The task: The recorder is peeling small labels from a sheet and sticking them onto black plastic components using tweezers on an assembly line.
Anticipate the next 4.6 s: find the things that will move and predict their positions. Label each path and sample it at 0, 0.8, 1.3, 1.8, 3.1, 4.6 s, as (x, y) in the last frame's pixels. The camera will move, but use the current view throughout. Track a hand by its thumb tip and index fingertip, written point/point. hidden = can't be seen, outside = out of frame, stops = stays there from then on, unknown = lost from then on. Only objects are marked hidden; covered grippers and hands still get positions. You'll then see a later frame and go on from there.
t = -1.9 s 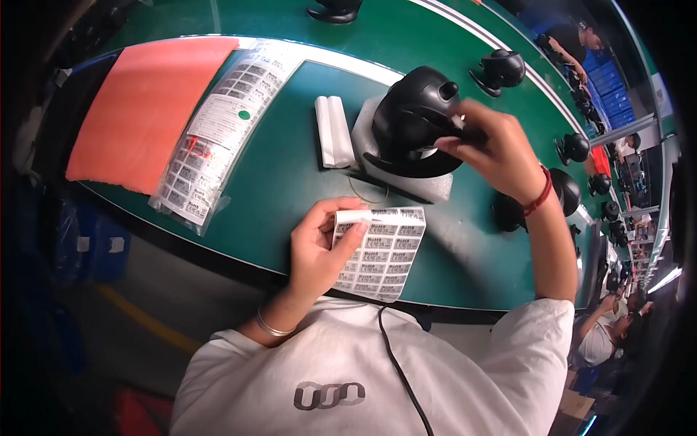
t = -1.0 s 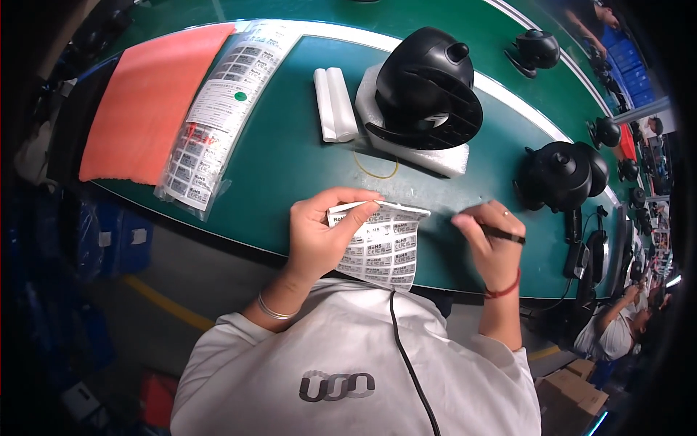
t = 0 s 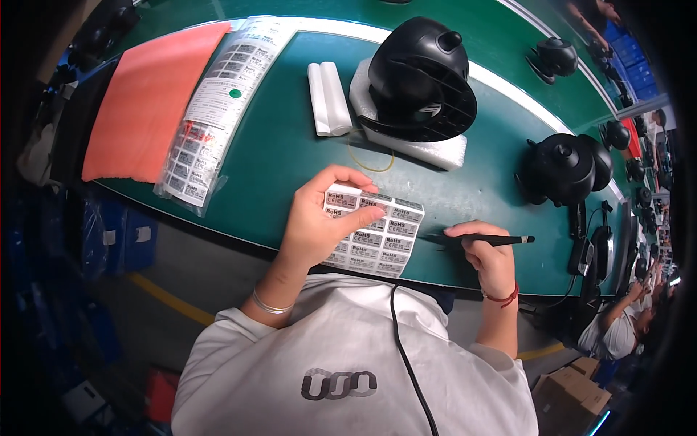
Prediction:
sheet of small labels: (376, 232) (377, 236) (382, 238) (381, 235) (386, 242) (387, 231)
black tweezers: (490, 239) (560, 111) (421, 8) (483, 86) (496, 227) (522, 229)
black plastic component: outside outside outside (508, 58) (531, 113) (531, 113)
left hand: (379, 215)/(367, 183) (381, 213)/(368, 182) (390, 221)/(376, 186) (379, 214)/(372, 189) (384, 210)/(386, 196) (384, 203)/(378, 176)
right hand: (468, 248)/(448, 227) (554, 97)/(532, 97) (424, 14)/(436, 13) (481, 91)/(490, 97) (474, 201)/(460, 201) (503, 213)/(501, 203)

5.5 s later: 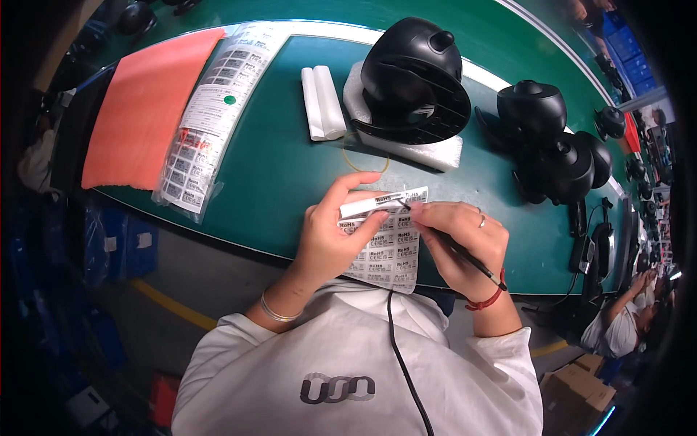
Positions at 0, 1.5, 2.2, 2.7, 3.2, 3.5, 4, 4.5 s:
sheet of small labels: (384, 240) (387, 243) (392, 249) (393, 250) (395, 245) (396, 247) (389, 237) (364, 240)
black tweezers: (455, 246) (430, 173) (509, 167) (402, 11) (448, 48) (483, 150) (488, 111) (438, 105)
black plastic component: (414, 81) (414, 81) (414, 81) outside stops
black plastic component: (527, 114) (527, 114) (527, 114) (527, 114) (527, 114) (529, 118) (455, 62) (355, 97)
left hand: (385, 214)/(376, 178) (389, 225)/(385, 194) (394, 228)/(390, 209) (396, 229)/(392, 210) (394, 225)/(390, 206) (394, 228)/(389, 201) (386, 217)/(370, 180) (353, 216)/(334, 190)
right hand: (427, 227)/(426, 217) (423, 170)/(419, 159) (528, 165)/(511, 153) (422, 26)/(422, 13) (438, 51)/(441, 45) (490, 163)/(506, 131) (476, 114)/(485, 96) (407, 112)/(419, 80)

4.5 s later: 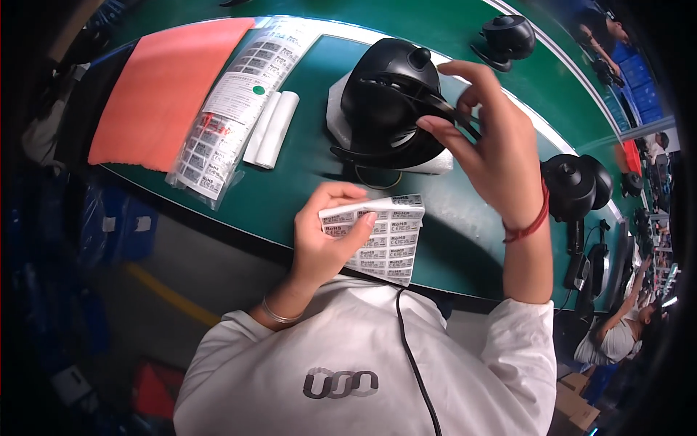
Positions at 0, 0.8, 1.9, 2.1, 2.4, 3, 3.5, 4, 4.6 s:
sheet of small labels: (380, 239) (376, 239) (358, 240) (355, 235) (357, 234) (358, 233) (357, 234) (359, 236) (363, 241)
black tweezers: (463, 120) (490, 228) (420, 239) (414, 233) (414, 225) (427, 222) (434, 205) (513, 245) (482, 50)
black plastic component: (392, 104) (394, 105) (394, 105) (394, 105) (394, 105) (394, 105) (394, 105) (394, 105) (529, 57)
small printed label: hidden (404, 206) (380, 171) (374, 162) (371, 162) (375, 163) (378, 164) (378, 164) hidden
left hand: (372, 215)/(356, 189) (368, 218)/(360, 198) (350, 213)/(318, 150) (350, 211)/(324, 144) (348, 214)/(327, 146) (352, 212)/(329, 147) (350, 212)/(329, 148) (354, 213)/(330, 151) (358, 222)/(353, 184)
right hand: (434, 123)/(448, 95) (469, 207)/(452, 210) (416, 231)/(406, 210) (406, 219)/(397, 194) (407, 214)/(398, 190) (402, 200)/(404, 188) (400, 185)/(403, 172) (502, 209)/(486, 183) (494, 69)/(505, 64)

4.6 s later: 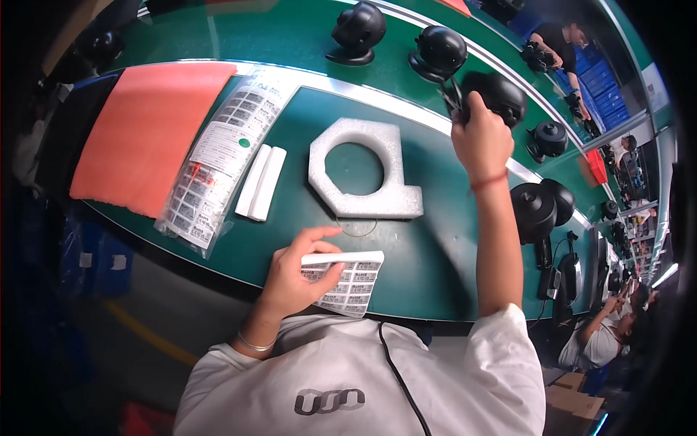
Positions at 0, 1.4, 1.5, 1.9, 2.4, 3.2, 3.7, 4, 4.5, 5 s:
black tweezers: (450, 98) (472, 73) (466, 69) (448, 41) hidden hidden hidden hidden (487, 162) (391, 176)
black plastic component: (492, 101) (531, 106) stops
black plastic component: (438, 53) (438, 53) (438, 53) (442, 17) (445, 26) (415, 94) (375, 150) stops
black plastic component: (357, 33) (357, 33) (357, 33) (357, 33) (357, 33) (357, 33) (357, 33) (471, 83) (476, 164) (484, 171)
left hand: (342, 266)/(336, 232) (342, 264)/(338, 242) (342, 266)/(338, 244) (339, 266)/(335, 246) (342, 262)/(336, 240) stops
right hand: (460, 115)/(470, 109) (469, 81)/(483, 77) (462, 76)/(477, 73) (439, 42)/(463, 33) (450, 35)/(466, 31) (443, 56)/(445, 66) (449, 81)/(460, 47) (478, 98)/(484, 56) (498, 198)/(489, 122) (357, 207)/(435, 124)

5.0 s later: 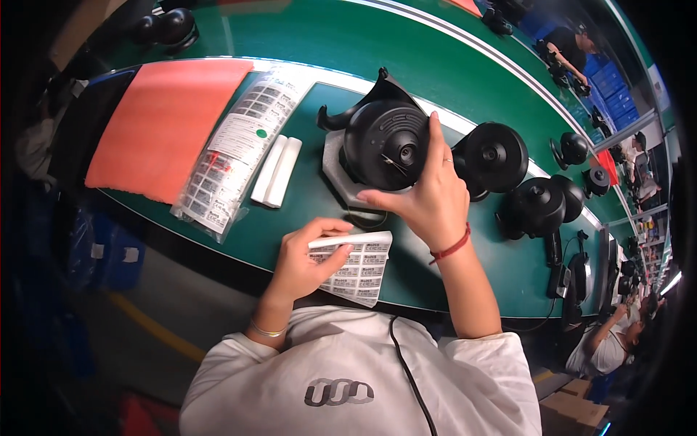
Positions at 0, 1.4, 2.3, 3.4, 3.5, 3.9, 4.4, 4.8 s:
sheet of small labels: (355, 266) (356, 269) (367, 286) (381, 291) (383, 289) (380, 286) stops
black tweezers: (399, 167) (485, 63) (425, 291) (441, 295) (444, 288) (495, 258) (441, 294) (451, 284)
black plastic component: (383, 138) (434, 125) (397, 177) stops
small printed label: hidden hidden hidden hidden hidden hidden (376, 261) (397, 244)
left hand: (348, 246)/(345, 227) (351, 253)/(347, 235) (359, 265)/(350, 264) (375, 275)/(367, 265) (370, 273)/(368, 267) (369, 263)/(371, 251) (375, 270)/(367, 229) (369, 273)/(339, 217)
right hand: (366, 197)/(440, 117) (475, 110)/(438, 59) (389, 287)/(399, 255) (410, 285)/(414, 280) (420, 271)/(421, 273) (483, 262)/(483, 244) (416, 292)/(424, 276) (428, 280)/(436, 270)

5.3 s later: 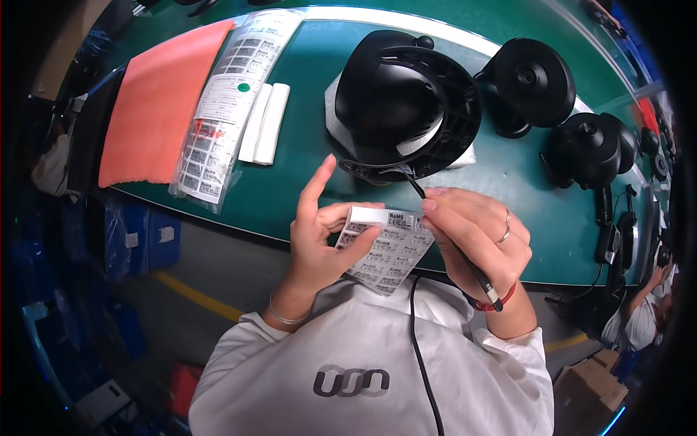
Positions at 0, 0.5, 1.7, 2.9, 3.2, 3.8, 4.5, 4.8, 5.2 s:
sheet of small labels: (387, 247) (389, 249) (389, 248) (393, 249) (391, 250) (395, 246) (400, 238) stops
black tweezers: (455, 244) (461, 255) hidden (469, 225) (510, 246) (523, 8) (501, 29) (473, 38) outside
black plastic component: (406, 106) (406, 106) (406, 106) (406, 106) (406, 106) outside outside stops
left hand: (375, 227)/(325, 158) (380, 233)/(335, 157) (382, 234)/(338, 157) (383, 233)/(340, 157) (382, 231)/(341, 157) (387, 232)/(365, 174) (388, 239)/(372, 195) (389, 237)/(376, 198) (390, 229)/(380, 198)
right hand: (433, 226)/(435, 206) (440, 242)/(443, 215) unknown

